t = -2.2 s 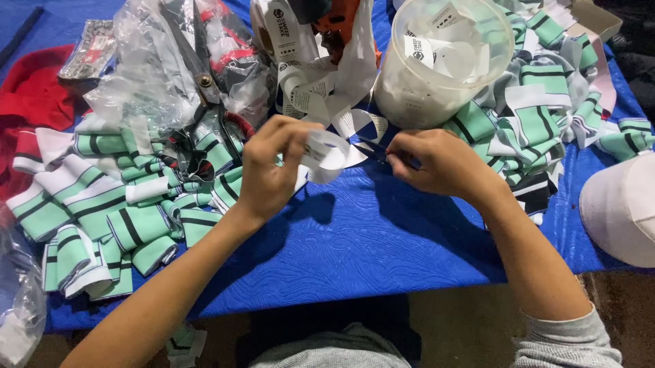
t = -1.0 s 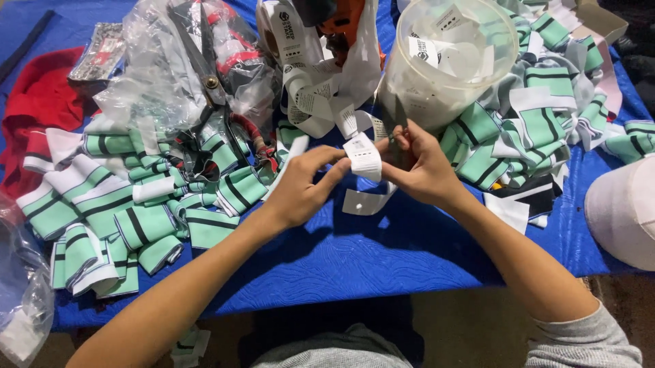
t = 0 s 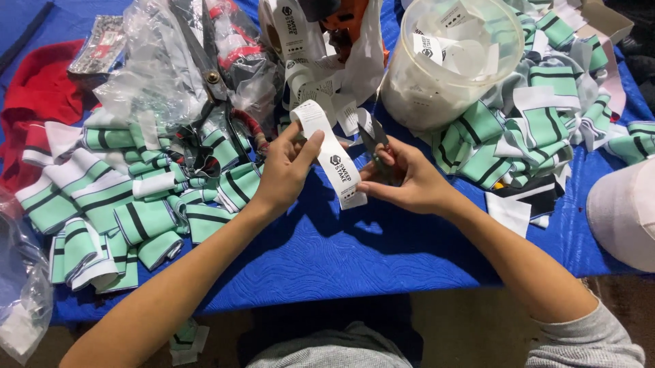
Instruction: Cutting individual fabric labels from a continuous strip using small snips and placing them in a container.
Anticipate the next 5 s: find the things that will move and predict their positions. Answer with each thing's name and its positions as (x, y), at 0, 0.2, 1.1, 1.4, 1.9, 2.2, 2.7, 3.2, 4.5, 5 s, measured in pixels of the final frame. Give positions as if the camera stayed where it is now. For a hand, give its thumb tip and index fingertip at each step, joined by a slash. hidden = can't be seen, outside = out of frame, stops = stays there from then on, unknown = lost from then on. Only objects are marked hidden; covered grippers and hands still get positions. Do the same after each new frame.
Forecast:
small red and black thread snips: (379, 148) (391, 142) (374, 148) (377, 146) (378, 147) (385, 155) (382, 166) (382, 167) (384, 176) (385, 180)
continuous white printed label strip: (333, 155) (335, 147) (347, 162) (345, 163) (340, 157) (352, 163) (351, 169) (350, 170) (334, 153) (345, 165)
left hand: (330, 128)/(337, 123) (349, 156)/(342, 154) (341, 164)/(341, 154) (338, 159)/(347, 147) (338, 161)/(346, 135) (351, 174)/(355, 131) (344, 163)/(338, 119) (350, 167)/(349, 128) (321, 137)/(307, 100) (337, 155)/(325, 109)
right hand: (358, 188)/(387, 171) (361, 175)/(389, 158) (354, 178)/(378, 167) (373, 157)/(372, 142) (385, 146)/(362, 157) (364, 168)/(361, 161) (360, 183)/(363, 182) (363, 186)/(364, 184) (364, 192)/(362, 189) (365, 196)/(363, 194)

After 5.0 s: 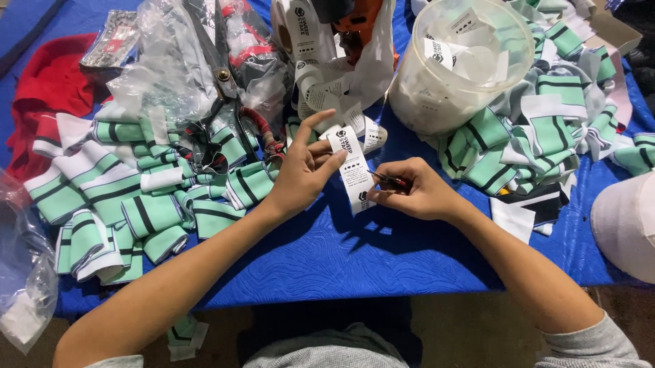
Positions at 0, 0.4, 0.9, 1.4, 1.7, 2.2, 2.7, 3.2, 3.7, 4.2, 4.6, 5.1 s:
small red and black thread snips: (391, 182) (390, 207) (395, 182) (383, 170) (380, 176) (388, 180) (383, 183) (377, 192) stops
continuous white printed label strip: (352, 166) (354, 170) (362, 180) (355, 184) (351, 189) (349, 189) (348, 190) (353, 192) stops
left hand: (344, 155)/(334, 109) (339, 145)/(328, 111) (361, 172)/(358, 135) (354, 176)/(351, 131) (350, 184)/(355, 136) (350, 191)/(347, 161) (352, 188)/(359, 164) (353, 202)/(369, 179) stops
right hand: (371, 197)/(369, 195) (371, 224)/(376, 221) (370, 187)/(376, 191) (387, 171)/(369, 177) (387, 173)/(368, 178) (381, 189)/(366, 169) (380, 189)/(366, 180) (380, 196)/(362, 187) stops

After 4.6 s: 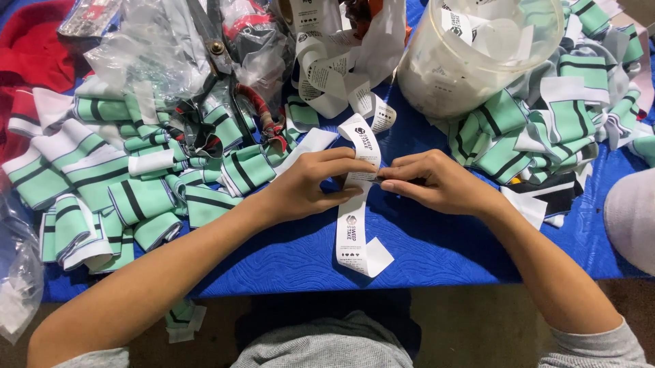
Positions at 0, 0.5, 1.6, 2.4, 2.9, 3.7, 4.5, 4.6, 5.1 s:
small red and black thread snips: (381, 179) (381, 179) (382, 181) (380, 181) (380, 181) (383, 175) (395, 171) (395, 172) (390, 176)
left hand: (355, 191)/(377, 167) (355, 191)/(375, 168) (358, 193)/(378, 171) (359, 193)/(379, 171) (359, 194)/(380, 172) (362, 183)/(376, 150) (357, 178)/(377, 134) (357, 180)/(375, 129) (358, 185)/(372, 124)
right hand: (384, 182)/(363, 173) (383, 183)/(362, 174) (381, 183)/(365, 180) (382, 185)/(368, 186) (382, 185)/(366, 182) (386, 177)/(368, 171) (385, 174)/(366, 162) stops

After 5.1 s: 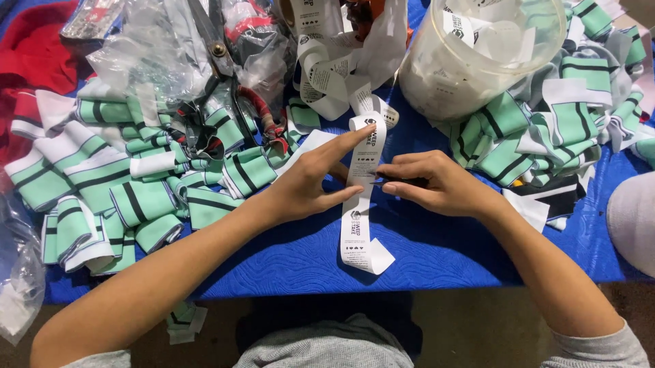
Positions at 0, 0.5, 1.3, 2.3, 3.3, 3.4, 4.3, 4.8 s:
left hand: (359, 188)/(373, 127) (360, 188)/(370, 120) (358, 168)/(368, 128) (356, 178)/(360, 113) (350, 167)/(362, 155) (358, 172)/(370, 152) (358, 179)/(373, 147) (359, 185)/(379, 155)
right hand: (383, 184)/(366, 168) (387, 179)/(371, 170) (375, 187)/(375, 183) (385, 191)/(378, 176) (380, 189)/(376, 178) (382, 190)/(376, 176) (383, 182)/(371, 167) (384, 187)/(369, 170)

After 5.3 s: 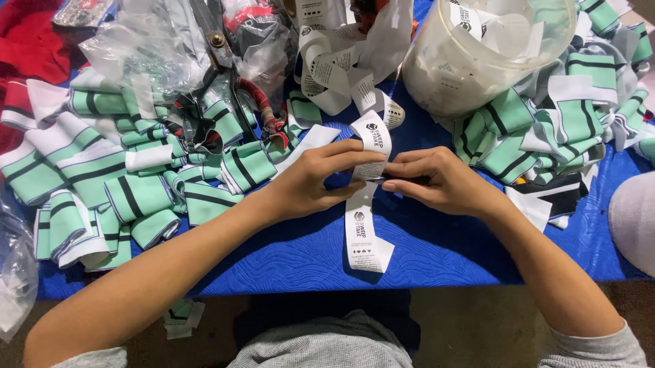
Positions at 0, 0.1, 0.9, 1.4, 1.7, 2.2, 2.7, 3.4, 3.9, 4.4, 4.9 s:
small red and black thread snips: (391, 179) (391, 178) (391, 179) (391, 179) (390, 180) (390, 180) (389, 180) (389, 181) (389, 180) (405, 170) (408, 174)
continuous white printed label strip: (368, 169) (369, 169) (373, 169) (373, 170) (374, 170) (374, 171) (374, 171) (374, 172) (374, 169) (363, 131) (361, 130)
left hand: (360, 183)/(383, 156) (360, 183)/(385, 156) (362, 187)/(387, 161) (363, 187)/(388, 161) (364, 187)/(388, 161) (365, 188)/(389, 161) (365, 189)/(390, 160) (366, 190)/(392, 161) (367, 190)/(392, 160) (364, 176)/(373, 132) (361, 167)/(372, 127)

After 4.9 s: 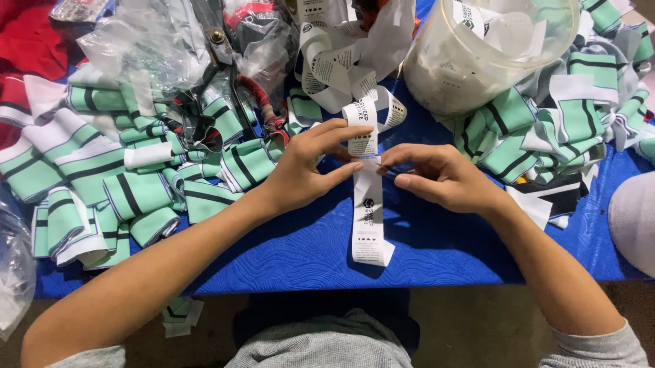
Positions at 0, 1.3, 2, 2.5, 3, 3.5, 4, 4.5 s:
small red and black thread snips: (409, 172) (406, 184) (413, 179) (592, 13) (468, 105) (394, 141) (383, 144) (396, 163)
continuous white printed label strip: (362, 128) (364, 128) (361, 137) (352, 142) (351, 131) (354, 132) (350, 141) (354, 141)
cut white printed label piece: (368, 213) (341, 185) (367, 156) (495, 3) (474, 8) stops
left hand: (362, 164)/(374, 124) (346, 148)/(363, 130) (361, 157)/(372, 153) (353, 147)/(360, 130) (353, 153)/(344, 97) (348, 145)/(355, 115) (351, 156)/(353, 106) (347, 162)/(354, 108)
right hand: (396, 174)/(379, 167) (385, 193)/(368, 171) (389, 186)/(372, 163) outside (429, 97)/(433, 76) (365, 147)/(368, 146) (377, 144)/(363, 151) (392, 167)/(375, 156)

